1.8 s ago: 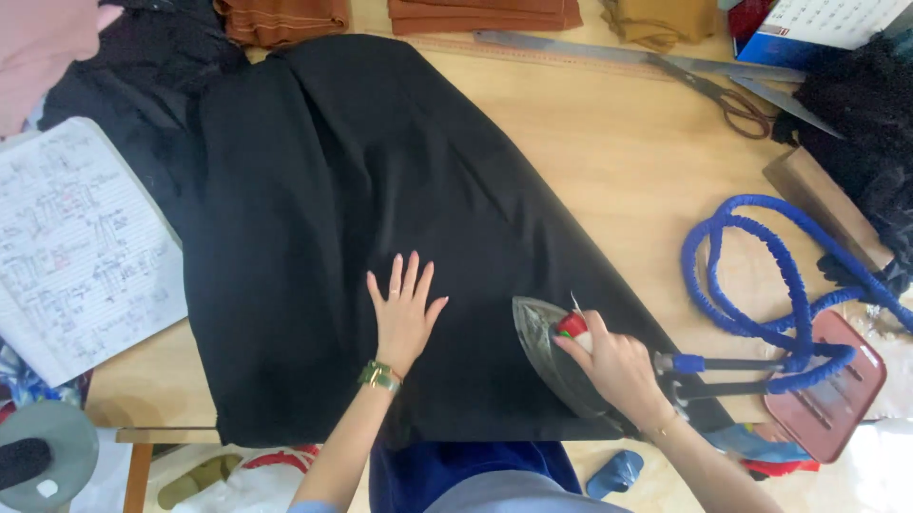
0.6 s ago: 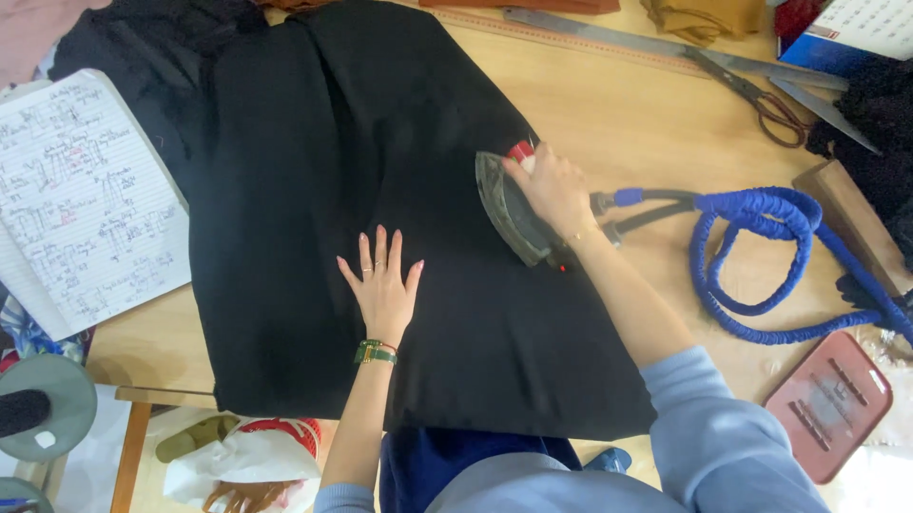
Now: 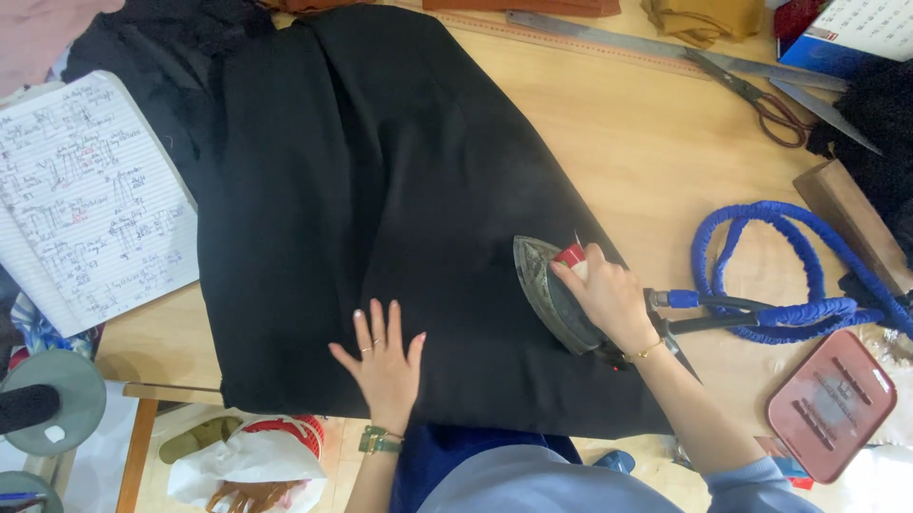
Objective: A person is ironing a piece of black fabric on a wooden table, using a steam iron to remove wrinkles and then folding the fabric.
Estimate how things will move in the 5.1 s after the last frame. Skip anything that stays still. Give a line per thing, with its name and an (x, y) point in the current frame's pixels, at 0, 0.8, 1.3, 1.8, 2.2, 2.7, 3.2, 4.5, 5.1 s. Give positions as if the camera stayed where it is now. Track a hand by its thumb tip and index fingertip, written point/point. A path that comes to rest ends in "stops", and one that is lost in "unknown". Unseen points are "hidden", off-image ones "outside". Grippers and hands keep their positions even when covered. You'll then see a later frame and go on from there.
steam iron with red handle: (566, 294) (494, 181) (526, 189) (474, 199) (445, 234) (509, 197) (564, 264) (491, 225) (570, 290)
left hand: (424, 334)/(395, 302) (396, 329)/(375, 302) (389, 327)/(367, 302) (390, 328)/(364, 305) (391, 328)/(365, 304) (412, 332)/(381, 307) (441, 353)/(414, 320) (381, 363)/(359, 337) (451, 347)/(426, 313)
right hand: (557, 265)/(584, 256) (475, 130)/(509, 133) (508, 135)/(541, 144) (449, 154)/(486, 152) (412, 206)/(447, 197) (488, 152)/(522, 153) (544, 233)/(576, 229) (459, 191)/(499, 182) (552, 271)/(580, 259)

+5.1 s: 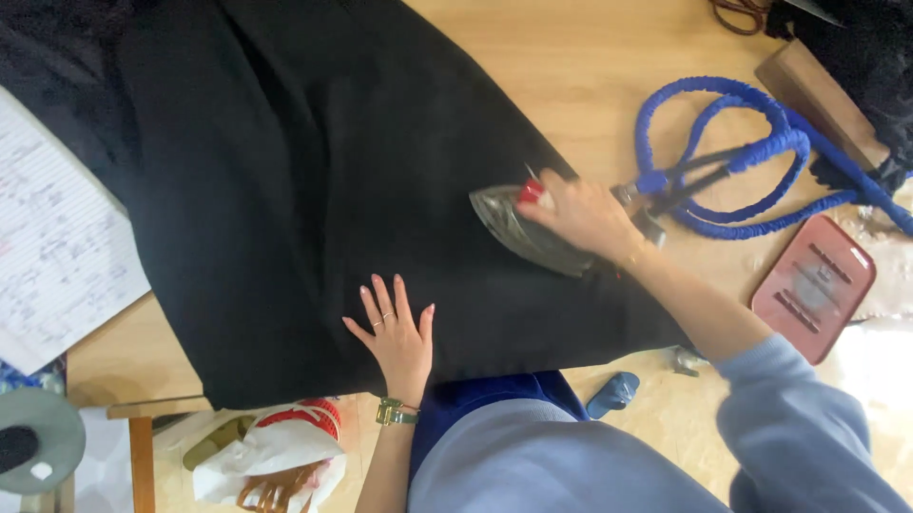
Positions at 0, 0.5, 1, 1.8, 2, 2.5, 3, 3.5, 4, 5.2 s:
steam iron with red handle: (539, 225) (574, 302) (460, 184) (389, 179) (399, 164) (468, 123) (463, 200) (486, 278) (599, 328) (817, 278)
large piece of black fabric: (364, 200) (364, 200) (364, 200) (364, 200) (364, 200) (364, 200) (364, 200) (364, 200) (364, 200) (384, 225)
left hand: (431, 306)/(399, 278) (415, 300)/(381, 273) (411, 300)/(377, 274) (409, 299)/(378, 272) (409, 300)/(378, 274) (407, 300)/(375, 274) (409, 300)/(379, 274) (408, 297)/(376, 274) (411, 296)/(376, 275) (434, 315)/(397, 294)
right hand: (517, 208)/(545, 191) (556, 318)/(577, 296) (436, 177)/(466, 151) (360, 154)/(395, 141) (370, 131)/(409, 123) (450, 63)/(485, 73) (444, 164)/(480, 159) (468, 284)/(490, 255) (578, 355)/(564, 317) (659, 173)/(664, 182)

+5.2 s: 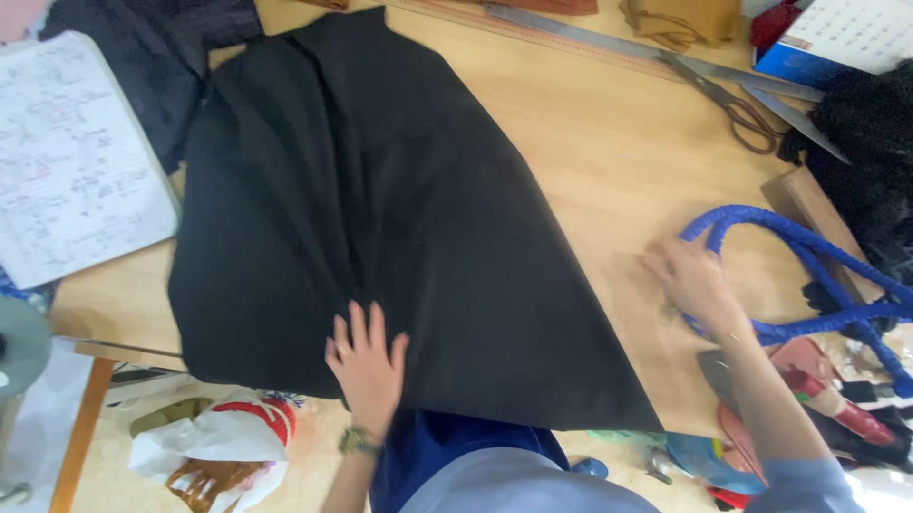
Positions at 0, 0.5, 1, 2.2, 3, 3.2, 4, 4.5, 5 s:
large piece of black fabric: (385, 242) (396, 257) (389, 259) (393, 209) (402, 186) (405, 177) (400, 191) (475, 208) (525, 220)
left hand: (402, 333)/(373, 305) (347, 227)/(324, 200) (238, 130)/(245, 140) outside unknown
right hand: (645, 254)/(651, 265) (487, 140)/(499, 135) (434, 63)/(433, 83) outside outside outside (562, 116)/(574, 102) unknown

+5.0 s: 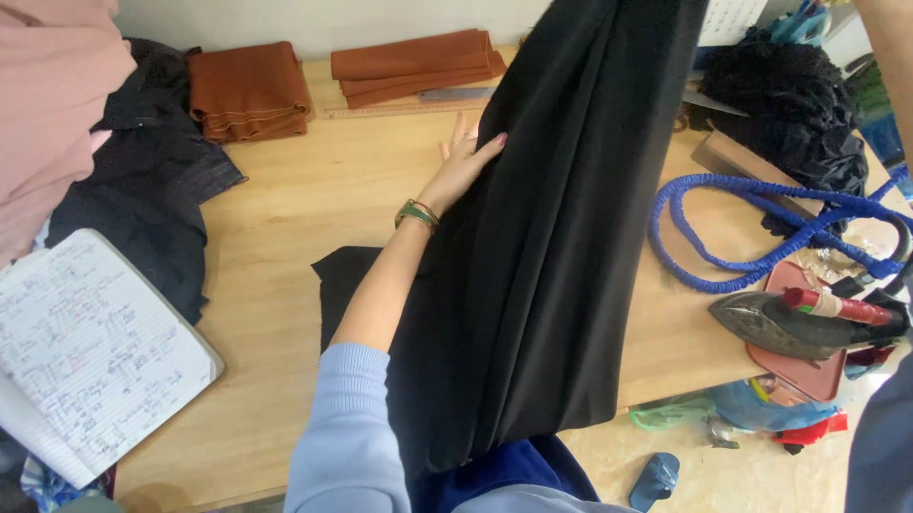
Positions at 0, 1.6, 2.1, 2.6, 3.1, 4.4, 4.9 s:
large piece of black fabric: (528, 256) (437, 225) (444, 313) (447, 264) (444, 274) (435, 252) (435, 233)
left hand: (510, 137)/(509, 128) (283, 52)/(286, 68) (261, 180)/(251, 169) (425, 106)/(410, 101) (375, 91)/(377, 97) outside/(301, 15) (436, 111)/(414, 93)

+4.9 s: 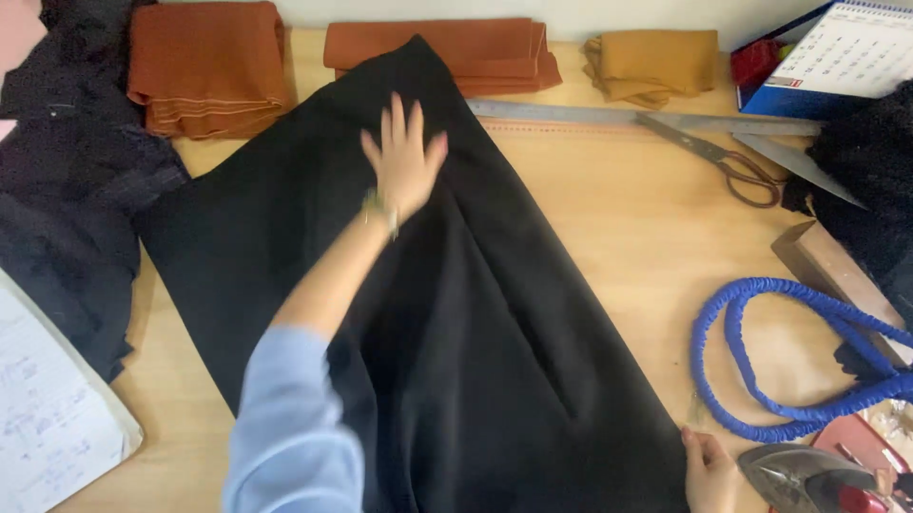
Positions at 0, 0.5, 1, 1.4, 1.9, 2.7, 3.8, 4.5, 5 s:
steam iron with red handle: (820, 482) (820, 482) (820, 482) (820, 482) (820, 482) (832, 491) (563, 380) (591, 462) (554, 396)
large piece of black fabric: (414, 299) (412, 322) (403, 341) (408, 349) (414, 348) (394, 338) stops
left hand: (442, 137)/(418, 106) (344, 345)/(313, 307) (522, 461)/(505, 417) (575, 507)/(557, 453) (549, 461)/(532, 415) (465, 427)/(447, 385) (427, 445)/(403, 407) (413, 451)/(386, 407) (408, 447)/(383, 407)
right hand: (688, 432)/(683, 445) (692, 417)/(686, 439) (680, 411)/(673, 416) (693, 429)/(690, 436) (693, 427)/(695, 439) (849, 505)/(871, 502) (539, 388)/(574, 360) (574, 511)/(600, 466) (530, 410)/(567, 383)

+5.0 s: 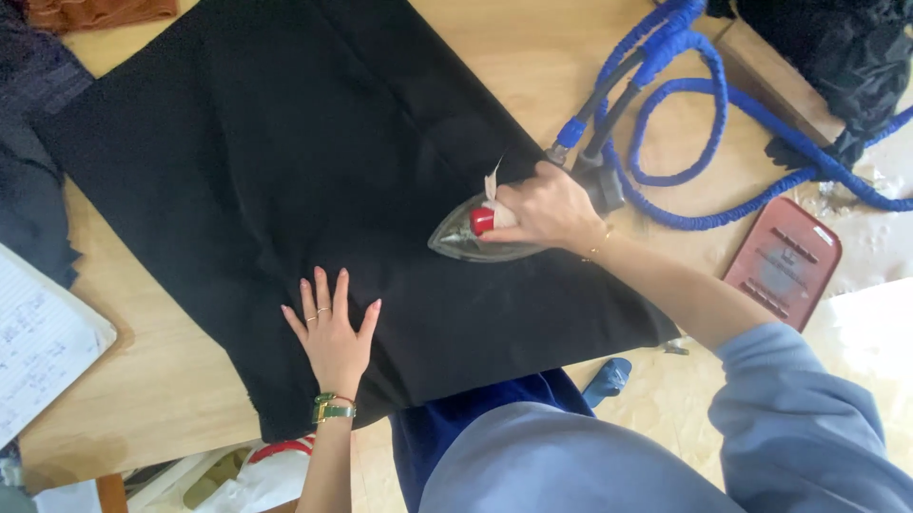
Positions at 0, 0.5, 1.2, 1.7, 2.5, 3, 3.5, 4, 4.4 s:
steam iron with red handle: (504, 224) (556, 288) (467, 171) (530, 276) (492, 192) (549, 294) (490, 196) (481, 225) (489, 332)
right hand: (480, 235)/(512, 206) (541, 318)/(563, 283) (430, 151)/(472, 134) (515, 265)/(551, 255) (471, 156)/(505, 147) (537, 279)/(567, 268) (464, 164)/(503, 147) (459, 194)/(492, 179) (471, 345)/(494, 311)

